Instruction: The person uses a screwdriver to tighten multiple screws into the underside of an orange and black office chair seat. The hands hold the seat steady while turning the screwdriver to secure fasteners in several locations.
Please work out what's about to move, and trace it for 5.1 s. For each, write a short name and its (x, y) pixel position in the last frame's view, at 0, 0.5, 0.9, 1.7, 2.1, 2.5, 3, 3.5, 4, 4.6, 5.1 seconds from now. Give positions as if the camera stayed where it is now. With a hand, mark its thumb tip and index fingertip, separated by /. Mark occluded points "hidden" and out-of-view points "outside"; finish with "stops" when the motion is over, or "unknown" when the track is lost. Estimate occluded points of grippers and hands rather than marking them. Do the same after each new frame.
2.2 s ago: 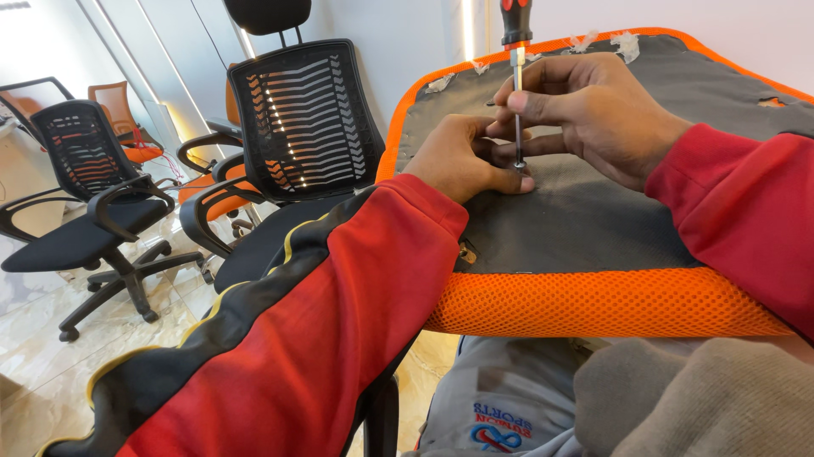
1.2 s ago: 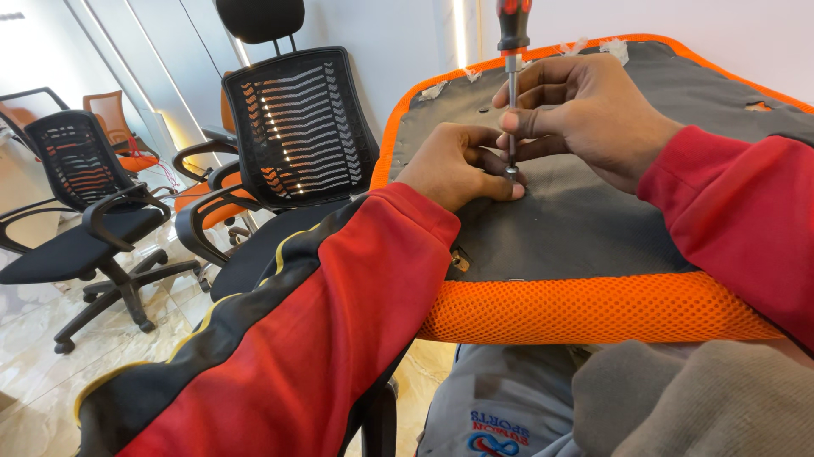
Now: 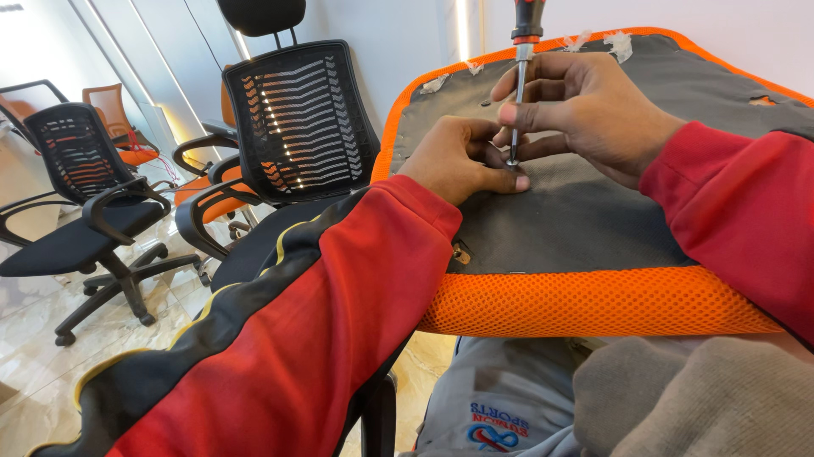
red and black screwdriver: (525, 47) (523, 45) (534, 53) (594, 35) (553, 79) (538, 82) (534, 89) (556, 133) (690, 41) (763, 38) outside
orange and black chair seat: (594, 190) (594, 190) (594, 190) (594, 190) (594, 190) (594, 190) (613, 207) (636, 238) (629, 235) stops
small silver screw: (513, 165) (515, 164) (516, 167) (491, 140) (450, 131) (459, 133) (469, 136) (479, 139) (514, 146) (518, 147) (518, 153)
left hand: (524, 184)/(519, 154) (530, 188)/(520, 154) (515, 185)/(530, 149) (518, 155)/(507, 128) (475, 137)/(463, 116) (484, 143)/(471, 123) (506, 161)/(501, 150) (511, 160)/(502, 132) (542, 160)/(533, 145) (547, 162)/(538, 148) (548, 171)/(539, 153)
right hand: (510, 111)/(502, 98) (521, 106)/(503, 103) (515, 118)/(510, 112) (547, 80)/(541, 78) (528, 134)/(525, 133) (522, 137)/(518, 134) (543, 153)/(546, 157) (583, 194)/(587, 192) (636, 91)/(633, 97) (692, 69)/(678, 83) (776, 126)/(752, 151)

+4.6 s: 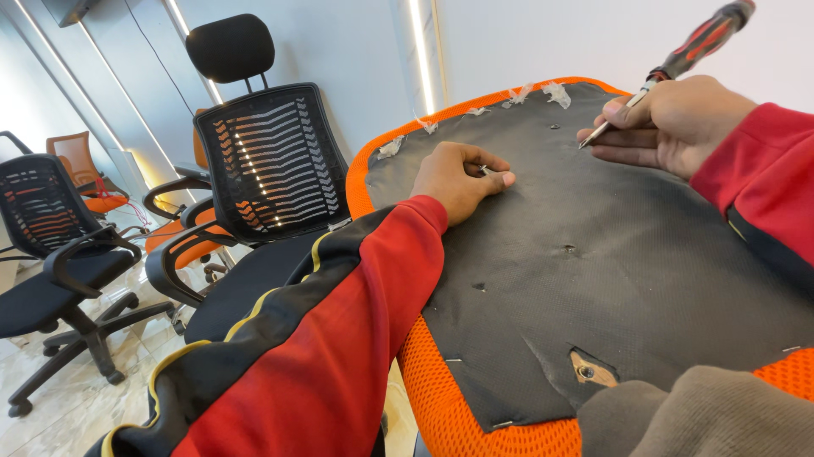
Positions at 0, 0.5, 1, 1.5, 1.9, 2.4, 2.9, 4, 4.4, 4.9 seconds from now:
red and black screwdriver: (655, 80) (726, 102) (621, 63) (579, 86) (600, 87) (536, 84) (538, 81) (536, 79) (514, 75) (496, 82)
orange and black chair seat: (585, 237) (580, 236) (527, 211) (523, 193) (521, 206) (489, 213) (478, 222) stops
small silver screw: (485, 169) (485, 173) (480, 173) (476, 173) (490, 165) (454, 182) (505, 170) (507, 179) stops
left hand: (510, 180)/(501, 169) (511, 187)/(502, 173) (473, 177)/(461, 167) (511, 175)/(493, 171) (519, 177)/(504, 160) (485, 188)/(473, 179) (524, 193)/(501, 123) (516, 191)/(498, 125) (517, 204)/(500, 118) (520, 199)/(505, 126)
right hand: (610, 103)/(602, 114) (671, 142)/(659, 162) (587, 100)/(581, 105) (556, 125)/(552, 139) (572, 124)/(566, 133) (521, 120)/(516, 126) (516, 115)/(510, 123) (517, 110)/(512, 120) (503, 120)/(497, 119) (490, 135)/(495, 127)

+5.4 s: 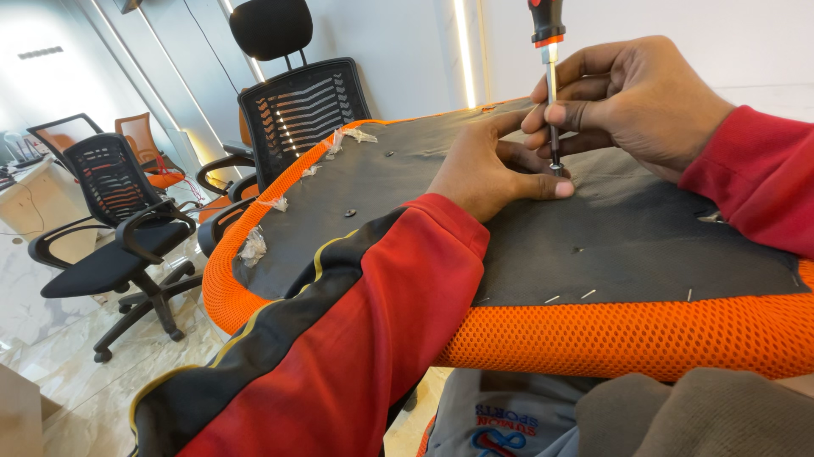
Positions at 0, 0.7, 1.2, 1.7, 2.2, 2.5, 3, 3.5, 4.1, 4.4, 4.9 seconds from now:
left hand: (565, 192)/(555, 125) (565, 189)/(556, 157) (559, 184)/(558, 154) (567, 185)/(555, 157) (560, 182)/(569, 145) (560, 181)/(560, 150) (568, 189)/(554, 147) (568, 193)/(565, 137) (562, 184)/(564, 144) (562, 182)/(569, 131) (566, 181)/(563, 131)

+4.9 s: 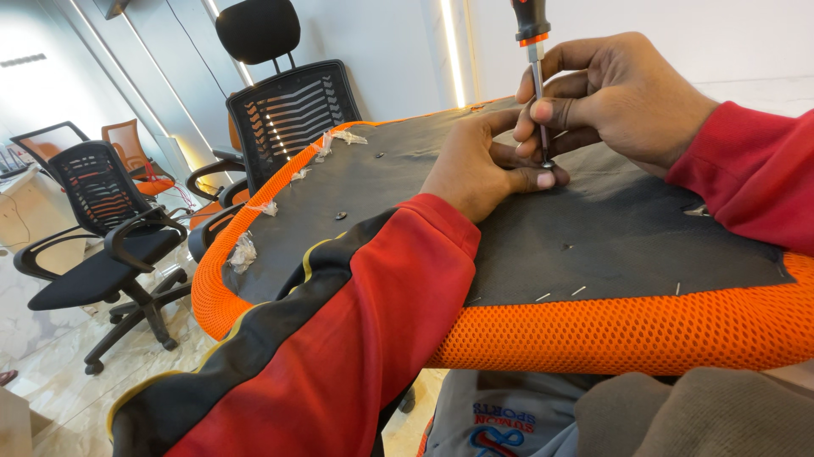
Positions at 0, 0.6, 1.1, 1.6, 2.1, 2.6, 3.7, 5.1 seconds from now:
left hand: (553, 180)/(549, 130) (560, 182)/(540, 153) (564, 183)/(547, 146) (551, 173)/(563, 147) (549, 175)/(569, 139) (566, 184)/(552, 131) (541, 178)/(566, 139) (560, 189)/(544, 150)
right hand: (538, 104)/(525, 99) (544, 102)/(522, 97) (548, 104)/(528, 96) (527, 122)/(538, 102) (541, 105)/(536, 90) (544, 95)/(523, 90) (536, 116)/(532, 101) (537, 94)/(516, 90)

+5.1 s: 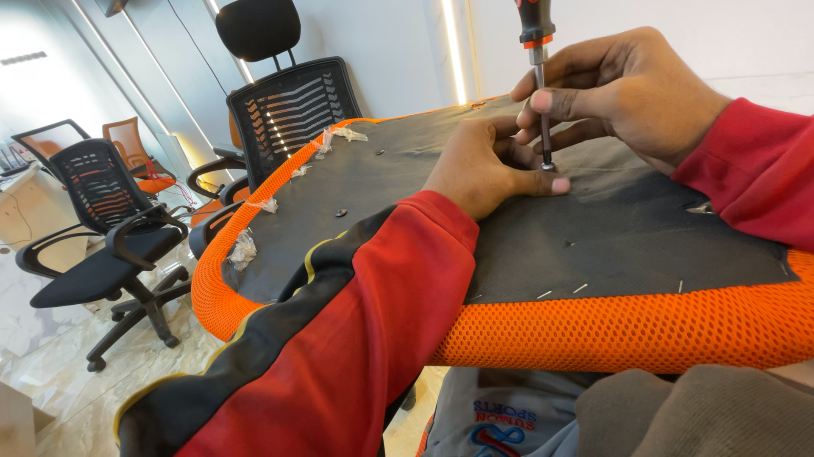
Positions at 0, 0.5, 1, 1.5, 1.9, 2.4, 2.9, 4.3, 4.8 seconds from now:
red and black screwdriver: (538, 48) (527, 52) (517, 59) (576, 111) (586, 58) (593, 34) (572, 43) (553, 50) (544, 56)
left hand: (561, 189)/(545, 149) (545, 180)/(562, 148) (561, 183)/(555, 144) (555, 184)/(553, 155) (554, 180)/(561, 135) (566, 185)/(559, 136) (549, 176)/(560, 139) (560, 190)/(554, 150) (560, 192)/(549, 154)
right hand: (539, 93)/(518, 89) (540, 110)/(532, 93) (549, 105)/(519, 94) (561, 147)/(567, 145) (587, 108)/(576, 91) (556, 71)/(554, 81) (547, 82)/(541, 89) (543, 107)/(526, 90) (544, 116)/(538, 101)

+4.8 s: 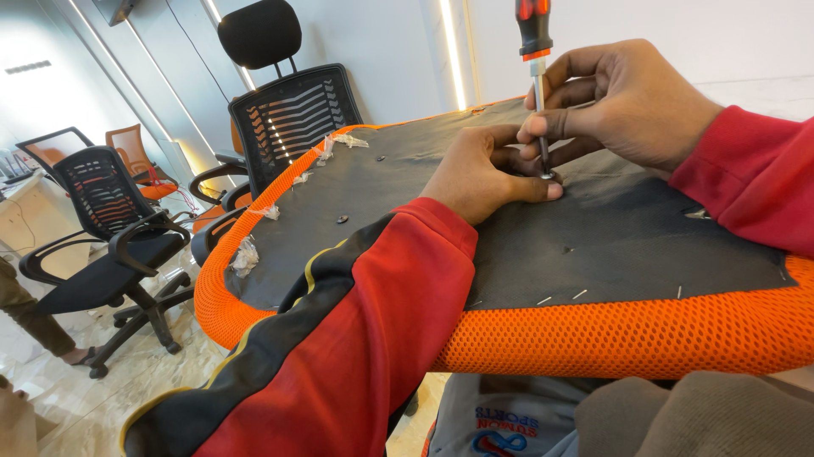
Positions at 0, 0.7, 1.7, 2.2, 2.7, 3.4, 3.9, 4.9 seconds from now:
right hand: (538, 119)/(532, 104) (534, 111)/(523, 98) (539, 110)/(516, 107) (539, 123)/(533, 104) (542, 104)/(521, 100) (535, 116)/(512, 99) (536, 122)/(533, 109) (543, 110)/(521, 107)

